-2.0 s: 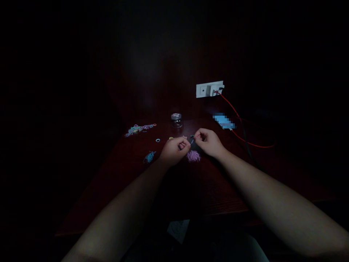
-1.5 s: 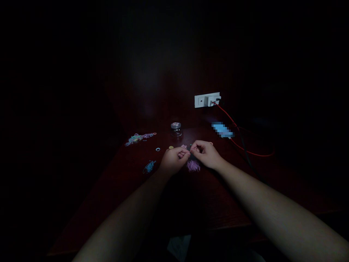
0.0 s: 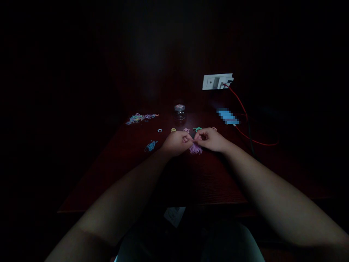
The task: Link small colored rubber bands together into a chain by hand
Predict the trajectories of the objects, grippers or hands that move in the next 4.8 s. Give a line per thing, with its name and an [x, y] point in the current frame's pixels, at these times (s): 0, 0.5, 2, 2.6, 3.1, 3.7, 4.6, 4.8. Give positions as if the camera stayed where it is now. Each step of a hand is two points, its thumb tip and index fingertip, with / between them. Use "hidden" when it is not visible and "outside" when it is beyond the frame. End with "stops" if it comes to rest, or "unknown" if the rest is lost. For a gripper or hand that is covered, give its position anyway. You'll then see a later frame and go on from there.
left hand: [191, 143]/[192, 144] [186, 143]/[190, 142] [187, 147]/[192, 143] [188, 146]/[191, 144] [184, 141]/[188, 138] [143, 127]/[145, 124] [144, 124]/[145, 121] [152, 122]/[151, 121]
right hand: [196, 142]/[196, 143] [197, 144]/[195, 144] [198, 135]/[195, 137] [198, 135]/[195, 137] [197, 136]/[194, 139] stops

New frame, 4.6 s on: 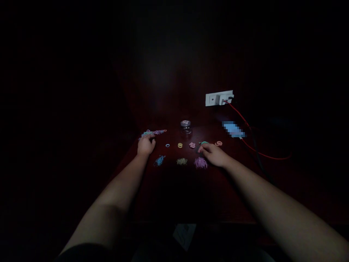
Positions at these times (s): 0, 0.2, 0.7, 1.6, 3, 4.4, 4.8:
small blue rubber band: hidden [159, 138] [197, 149] stops
left hand: [154, 140]/[154, 137] [160, 139]/[160, 137] [196, 147]/[197, 146] [197, 148]/[197, 147] stops

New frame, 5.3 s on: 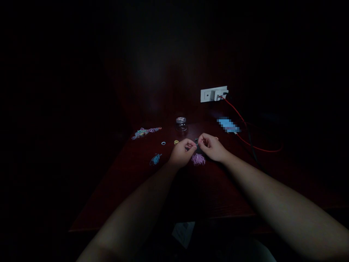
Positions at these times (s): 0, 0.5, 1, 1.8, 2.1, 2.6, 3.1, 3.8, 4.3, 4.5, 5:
small blue rubber band: [197, 145] [197, 145] [196, 145] [196, 145] [196, 144] [195, 144] [195, 144] [187, 139] [148, 154] [153, 157] hidden
left hand: [196, 147]/[196, 146] [196, 146]/[196, 146] [196, 146]/[195, 145] [196, 146]/[195, 146] [194, 144]/[194, 144] [193, 145]/[192, 143] [194, 143]/[192, 142] [186, 139]/[184, 138] [147, 154]/[145, 155] [151, 157]/[150, 157] [156, 157]/[156, 149]

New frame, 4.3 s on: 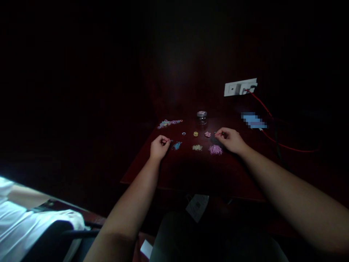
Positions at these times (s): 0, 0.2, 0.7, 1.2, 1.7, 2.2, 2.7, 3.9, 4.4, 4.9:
left hand: [171, 140]/[169, 141] [173, 143]/[172, 143] [177, 144]/[177, 137] [181, 147]/[182, 143] [181, 147]/[182, 139] [180, 148]/[184, 141] [183, 146]/[183, 144] [172, 128]/[168, 126] [163, 127]/[164, 126] [164, 125]/[162, 125]

